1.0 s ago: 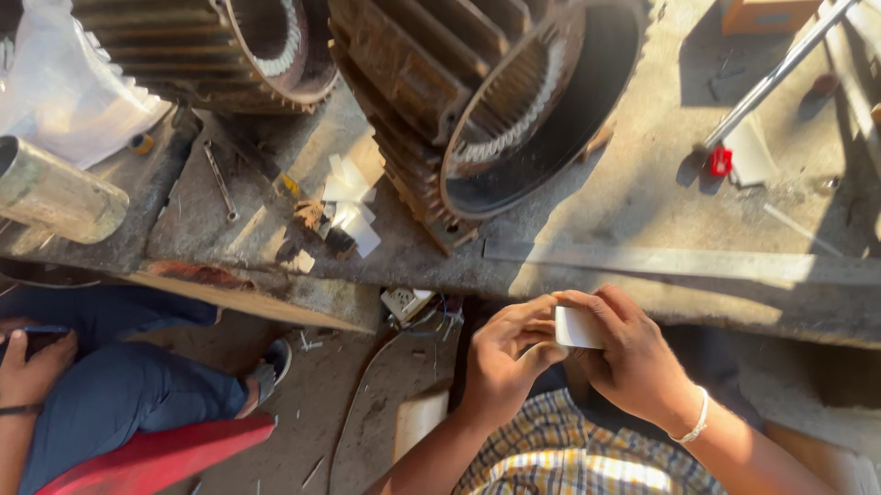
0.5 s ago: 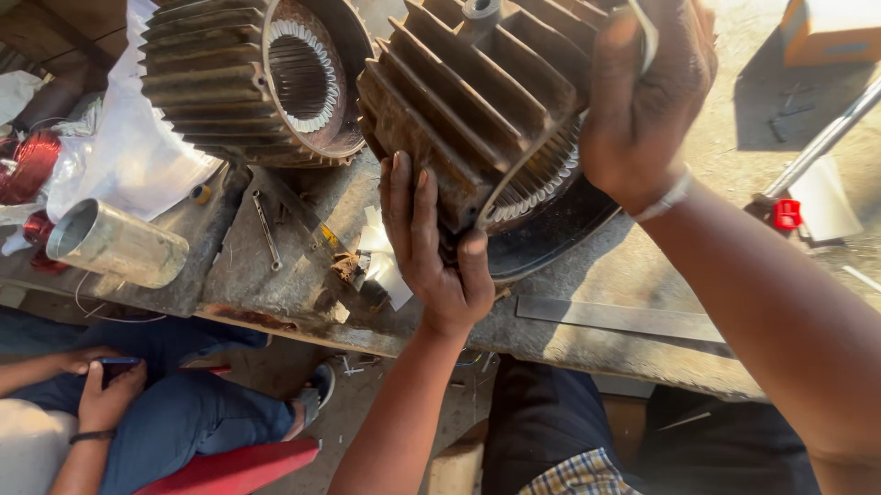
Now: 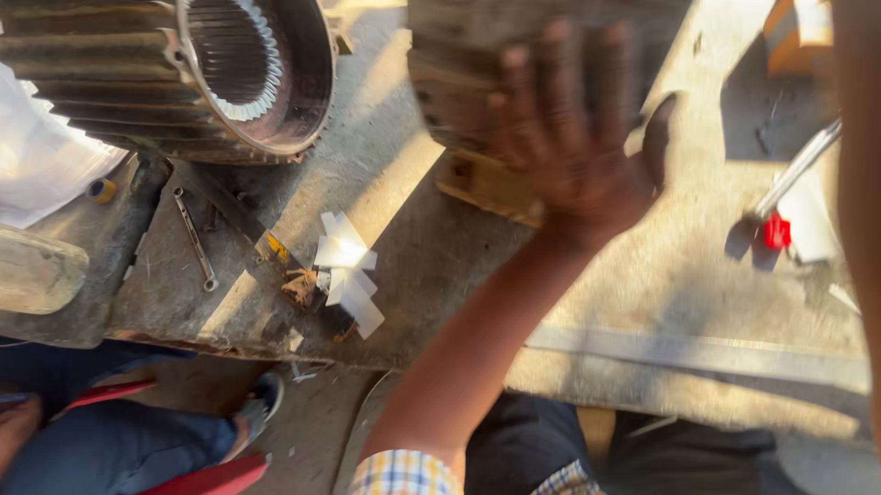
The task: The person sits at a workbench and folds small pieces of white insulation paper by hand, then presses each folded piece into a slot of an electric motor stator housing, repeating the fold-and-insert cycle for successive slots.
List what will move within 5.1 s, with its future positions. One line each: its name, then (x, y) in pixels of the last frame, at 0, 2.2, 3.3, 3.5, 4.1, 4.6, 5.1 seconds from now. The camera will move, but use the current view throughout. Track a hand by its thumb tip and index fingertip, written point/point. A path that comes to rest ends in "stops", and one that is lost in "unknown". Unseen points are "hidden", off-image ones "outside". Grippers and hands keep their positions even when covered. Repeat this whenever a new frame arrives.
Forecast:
large finned motor stator housing: (544, 76) (623, 59) (736, 184) (710, 212) (651, 326) (667, 330) (633, 239)
white insulation paper piece: hidden hidden hidden hidden hidden outside (750, 436)
left hand: (678, 99)/(617, 29) (816, 162)/(854, 105) (656, 119)/(554, 27) (610, 254)/(495, 172) (569, 493)/(499, 401) (557, 485)/(496, 414) (515, 340)/(475, 277)
right hand: outside (623, 35)/outside unknown

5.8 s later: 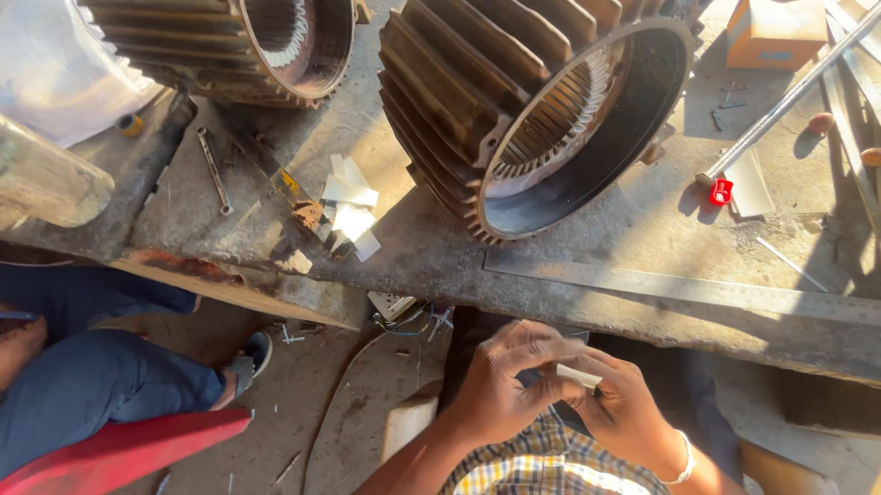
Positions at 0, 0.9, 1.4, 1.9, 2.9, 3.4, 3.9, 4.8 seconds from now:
white insulation paper piece: hidden (527, 351) (557, 360) (537, 353) (534, 349) stops
left hand: (576, 393)/(572, 348) (523, 348)/(520, 340) (552, 362)/(549, 348) (533, 352)/(531, 339) (532, 346)/(528, 336) stops
right hand: (553, 387)/(548, 368) (583, 145)/(577, 120) (581, 140)/(576, 141) (592, 157)/(567, 141) (592, 166)/(581, 155) (581, 145)/(573, 141) (586, 154)/(578, 146) (588, 134)/(589, 131)

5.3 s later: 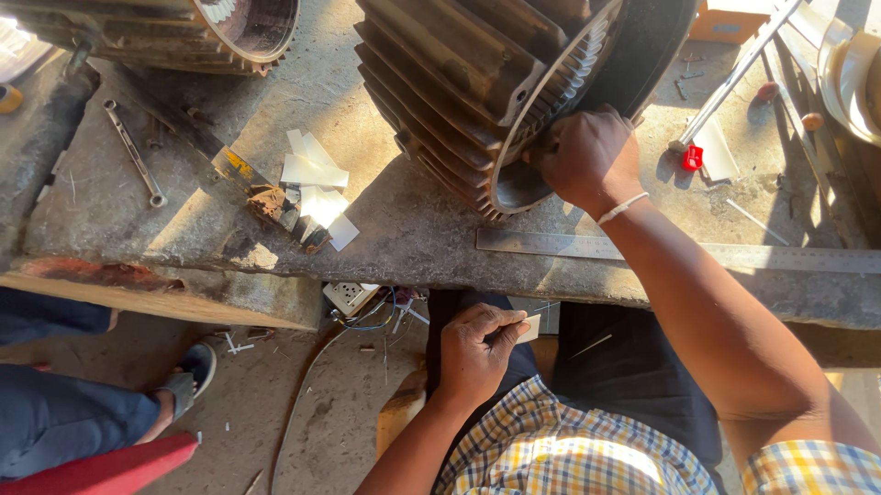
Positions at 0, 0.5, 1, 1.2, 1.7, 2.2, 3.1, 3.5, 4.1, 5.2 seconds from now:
white insulation paper piece: (526, 329) (525, 329) (528, 331) (537, 334) (588, 367) (556, 334) (543, 304) (599, 111) hidden hidden
left hand: (527, 325)/(524, 313) (525, 324)/(521, 314) (523, 330)/(527, 317) (531, 334)/(534, 324) (594, 370)/(586, 363) (551, 332)/(550, 305) (519, 328)/(511, 290) (538, 309)/(537, 286) (545, 317)/(546, 299) (552, 323)/(553, 310)
right hand: (529, 157)/(555, 152) (532, 152)/(559, 140) (669, 304)/(670, 285) (827, 317)/(831, 288) (607, 344)/(594, 343) (569, 343)/(560, 320) (529, 333)/(528, 295) (578, 113)/(593, 95) (569, 108)/(575, 101) (576, 114)/(579, 112)

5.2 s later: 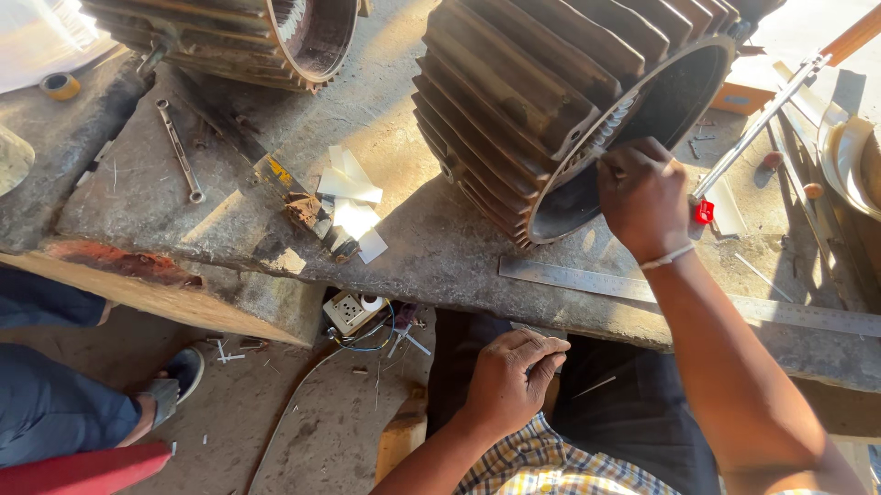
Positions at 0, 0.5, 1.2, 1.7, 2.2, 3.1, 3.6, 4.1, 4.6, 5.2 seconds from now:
white insulation paper piece: (725, 209) (725, 209) (725, 209) (736, 207) (767, 195) (571, 407) (557, 386) (552, 378) (560, 391) (569, 404)
right hand: (599, 162)/(602, 160) (594, 156)/(598, 144) (721, 199)/(748, 187) (728, 209)/(749, 177) (762, 186)/(762, 177) (585, 383)/(583, 360) (596, 199)/(612, 155) (586, 197)/(600, 145) (577, 366)/(577, 344) (580, 376)/(574, 358)

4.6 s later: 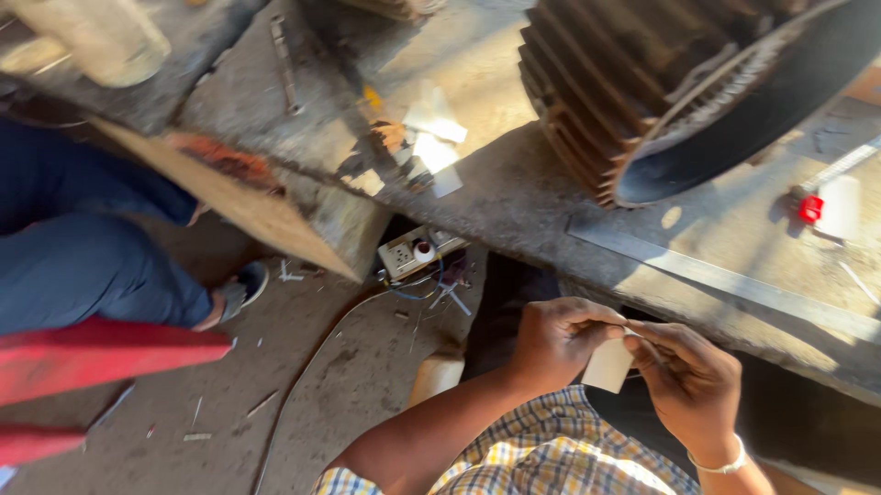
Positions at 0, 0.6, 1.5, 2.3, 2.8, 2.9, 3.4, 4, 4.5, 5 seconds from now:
white insulation paper piece: (608, 362) (611, 374) (613, 372) (610, 388) (610, 383) (629, 382) (620, 389) (633, 362) (630, 383) (630, 388)
left hand: (616, 327)/(618, 320) (616, 346)/(618, 328) (617, 353)/(615, 343) (618, 371)/(622, 366) (620, 376)/(623, 368) (621, 382)/(623, 378) (626, 384)/(629, 382) (621, 346)/(616, 341) (631, 360)/(641, 346) (627, 363)/(631, 350)
right hand: (630, 345)/(635, 323) (632, 354)/(629, 336) (629, 355)/(629, 349) (650, 381)/(636, 376) (645, 382)/(638, 374) (648, 385)/(639, 379) (651, 400)/(648, 400) (637, 368)/(637, 343) (651, 370)/(655, 350) (643, 376)/(643, 359)

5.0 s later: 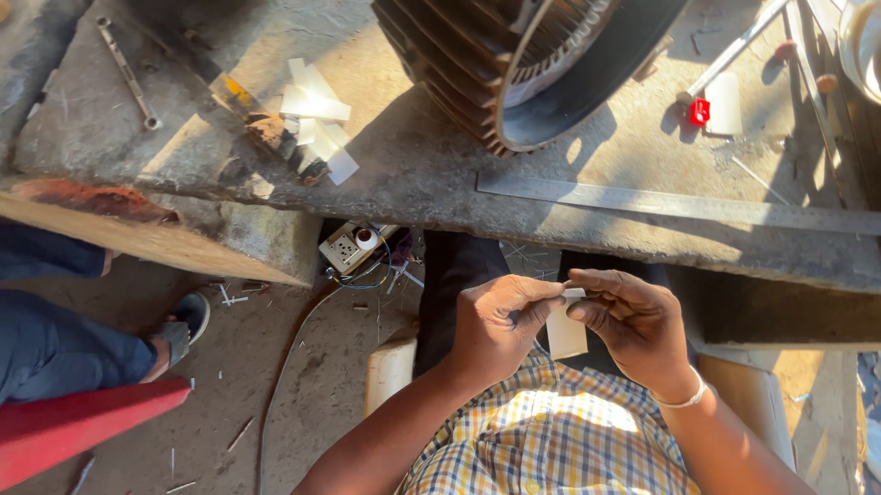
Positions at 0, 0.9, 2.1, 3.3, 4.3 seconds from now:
white insulation paper piece: (566, 325) (559, 329) (543, 327) (448, 234) (493, 208)
long steel ruler: (688, 205) (688, 205) (688, 205) (688, 205) (734, 285)
left hand: (556, 302)/(557, 289) (559, 310)/(556, 300) (545, 308)/(547, 306) (442, 237)/(436, 241) (525, 251)/(526, 221)
right hand: (576, 309)/(573, 294) (572, 310)/(571, 299) (571, 305)/(561, 304) (512, 263)/(515, 194) (506, 279)/(494, 235)

